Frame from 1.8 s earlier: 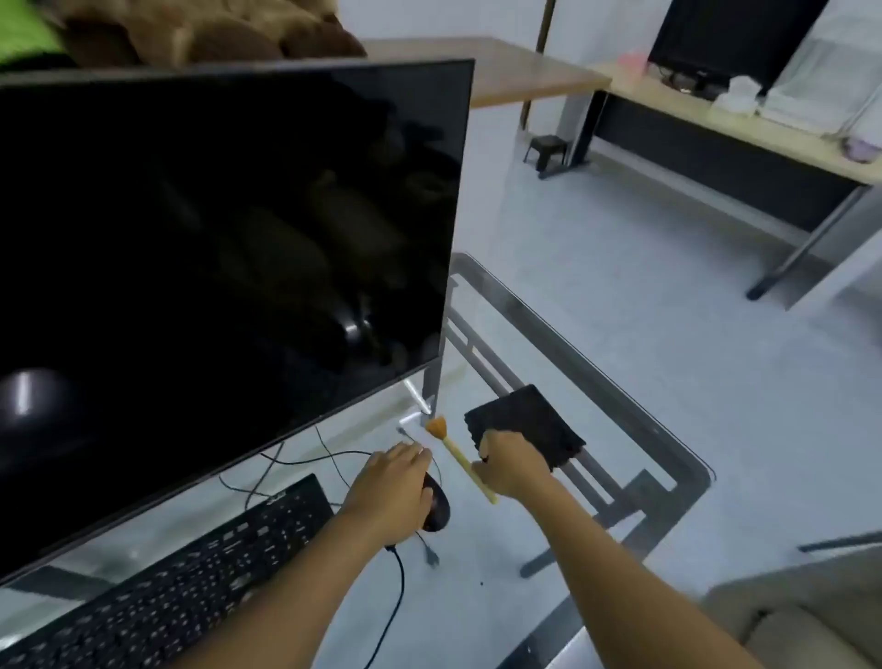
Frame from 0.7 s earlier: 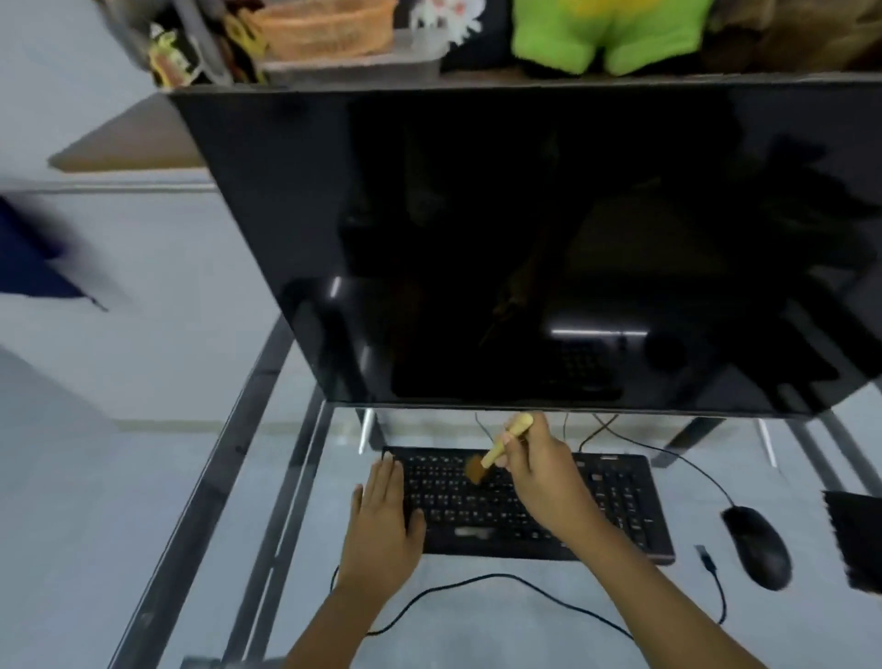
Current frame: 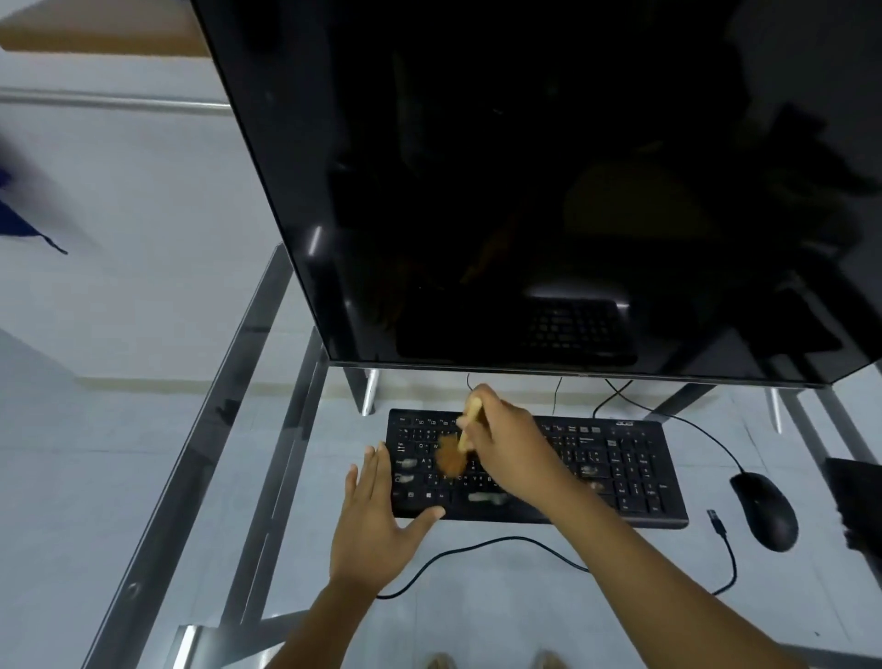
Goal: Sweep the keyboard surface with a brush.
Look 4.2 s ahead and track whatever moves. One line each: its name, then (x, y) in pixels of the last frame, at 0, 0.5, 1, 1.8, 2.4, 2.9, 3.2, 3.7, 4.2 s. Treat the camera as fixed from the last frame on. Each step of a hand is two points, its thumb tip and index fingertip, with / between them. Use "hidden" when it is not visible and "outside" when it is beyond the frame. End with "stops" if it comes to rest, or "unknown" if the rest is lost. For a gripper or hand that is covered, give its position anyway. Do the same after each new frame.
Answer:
small yellow-handled brush: (463, 433) (432, 413) (421, 417) (427, 478) (467, 468) (477, 438) (466, 399) (474, 397) (526, 411)
left hand: (441, 505)/(384, 442) (439, 505)/(379, 443) (438, 506)/(378, 444) (433, 521)/(385, 442) (437, 521)/(378, 446) (446, 512)/(381, 436) (450, 503)/(383, 427) (444, 501)/(385, 426) (454, 491)/(397, 420)
right hand: (466, 412)/(470, 419) (444, 400)/(437, 399) (433, 405)/(426, 405) (432, 461)/(432, 462) (471, 444)/(470, 446) (485, 418)/(484, 421) (467, 399)/(463, 393) (476, 397)/(470, 396) (536, 406)/(528, 405)

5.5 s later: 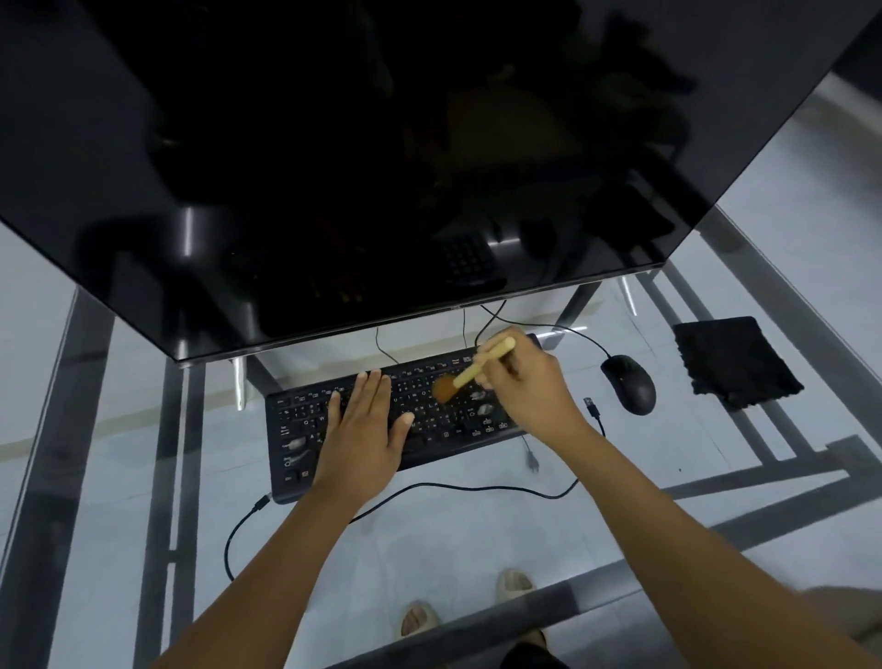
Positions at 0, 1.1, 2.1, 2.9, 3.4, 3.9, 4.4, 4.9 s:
small yellow-handled brush: (473, 370) (535, 352) (577, 355) (531, 321) (458, 356) (445, 379) (444, 395) (388, 370)
left hand: (405, 409)/(384, 372) (471, 375)/(454, 338) (470, 379)/(452, 346) (447, 384)/(426, 349) (407, 394)/(382, 361) (349, 419)/(322, 386) (342, 457)/(277, 410) (337, 484)/(268, 439)
right hand: (482, 360)/(479, 361) (551, 332)/(547, 335) (578, 331)/(587, 342) (536, 306)/(536, 313) (461, 334)/(464, 340) (435, 350)/(445, 359) (432, 367)/(437, 376) (385, 357)/(381, 361)

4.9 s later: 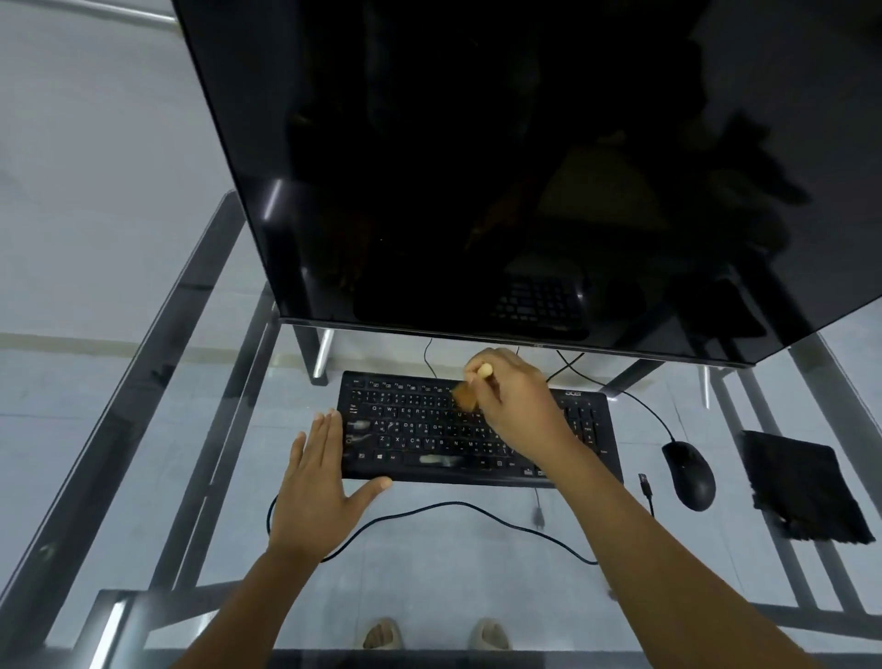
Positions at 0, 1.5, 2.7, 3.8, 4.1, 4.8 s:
small yellow-handled brush: (474, 385) (367, 442) (449, 381) (507, 389) (493, 391) (417, 357)
right hand: (474, 372)/(469, 375) (368, 420)/(367, 425) (461, 372)/(455, 374) (516, 379)/(511, 384) (500, 383)/(495, 382) (422, 348)/(414, 351)

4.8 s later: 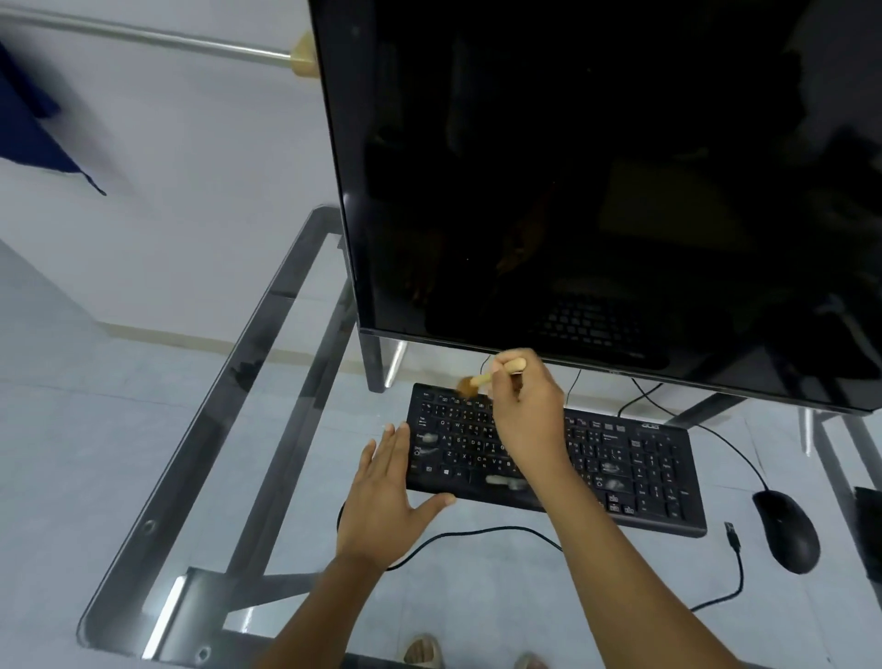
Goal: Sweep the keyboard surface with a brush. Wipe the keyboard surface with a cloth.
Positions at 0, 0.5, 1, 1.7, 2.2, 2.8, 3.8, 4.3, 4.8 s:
small yellow-handled brush: (491, 377) (508, 399) (576, 432) (605, 463) (651, 417) (711, 453) (736, 480) (844, 533) (821, 553)
black cleaning cloth: (871, 531) (871, 531) (871, 531) (871, 531) (871, 531) (871, 531) (871, 531) (871, 531) outside
left hand: (456, 489)/(403, 417) (458, 494)/(404, 421) (550, 494)/(506, 400) (530, 462)/(506, 418) (577, 462)/(551, 413) (593, 465)/(567, 420) (622, 466)/(592, 427) (857, 511)/(814, 460) outside
right hand: (496, 368)/(488, 371) (529, 379)/(521, 383) (607, 417)/(598, 419) (628, 432)/(625, 444) (674, 412)/(672, 411) (737, 444)/(729, 449) (765, 496)/(773, 499) outside/(874, 557) outside

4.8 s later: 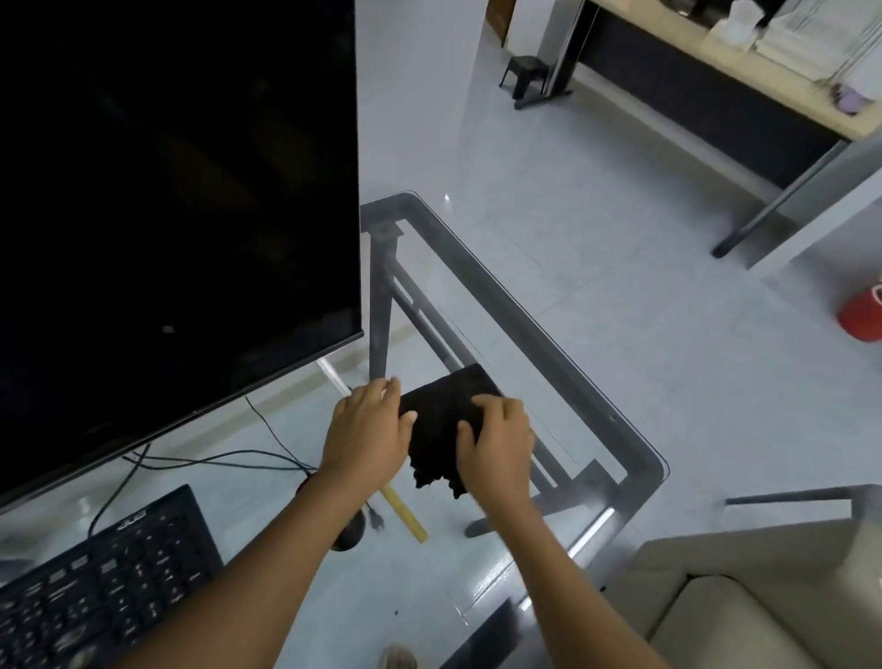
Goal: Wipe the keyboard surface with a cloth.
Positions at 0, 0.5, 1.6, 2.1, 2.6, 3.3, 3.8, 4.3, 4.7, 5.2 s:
black cleaning cloth: (445, 423) (437, 431) outside outside outside outside outside outside outside outside
left hand: (412, 405)/(395, 371) (408, 400)/(397, 403) outside outside outside outside outside outside outside outside
right hand: (465, 423)/(475, 403) (472, 402)/(467, 386) outside outside outside outside outside outside outside outside

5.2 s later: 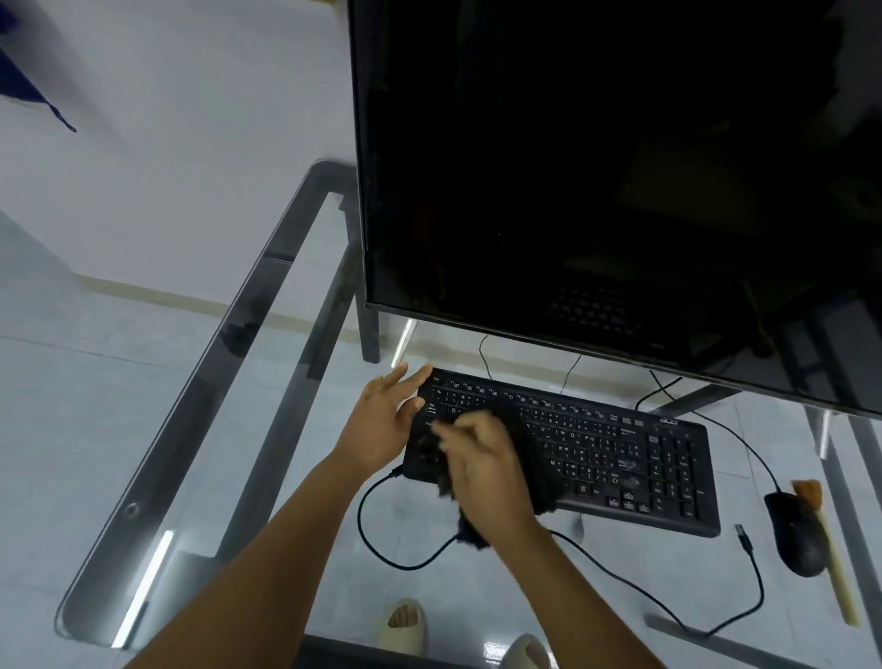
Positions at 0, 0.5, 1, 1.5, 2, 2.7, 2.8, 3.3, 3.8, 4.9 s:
black cleaning cloth: (513, 466) (474, 442) (491, 416) (498, 422) (516, 433) (502, 459) (510, 458) (532, 477) (682, 555) (671, 483)
left hand: (417, 394)/(425, 361) (441, 478)/(427, 364) (437, 478)/(427, 364) (442, 481)/(430, 363) (439, 479)/(427, 363) (435, 490)/(431, 360) (435, 491)/(432, 361) (433, 485)/(425, 361) (592, 464)/(574, 410) (599, 478)/(573, 407)
right hand: (449, 445)/(435, 425) (454, 387)/(436, 375) (423, 438)/(406, 420) (438, 398)/(438, 370) (467, 422)/(458, 387) (437, 474)/(413, 454) (458, 479)/(434, 461) (461, 495)/(447, 461) (719, 503)/(711, 484) (657, 436)/(644, 424)

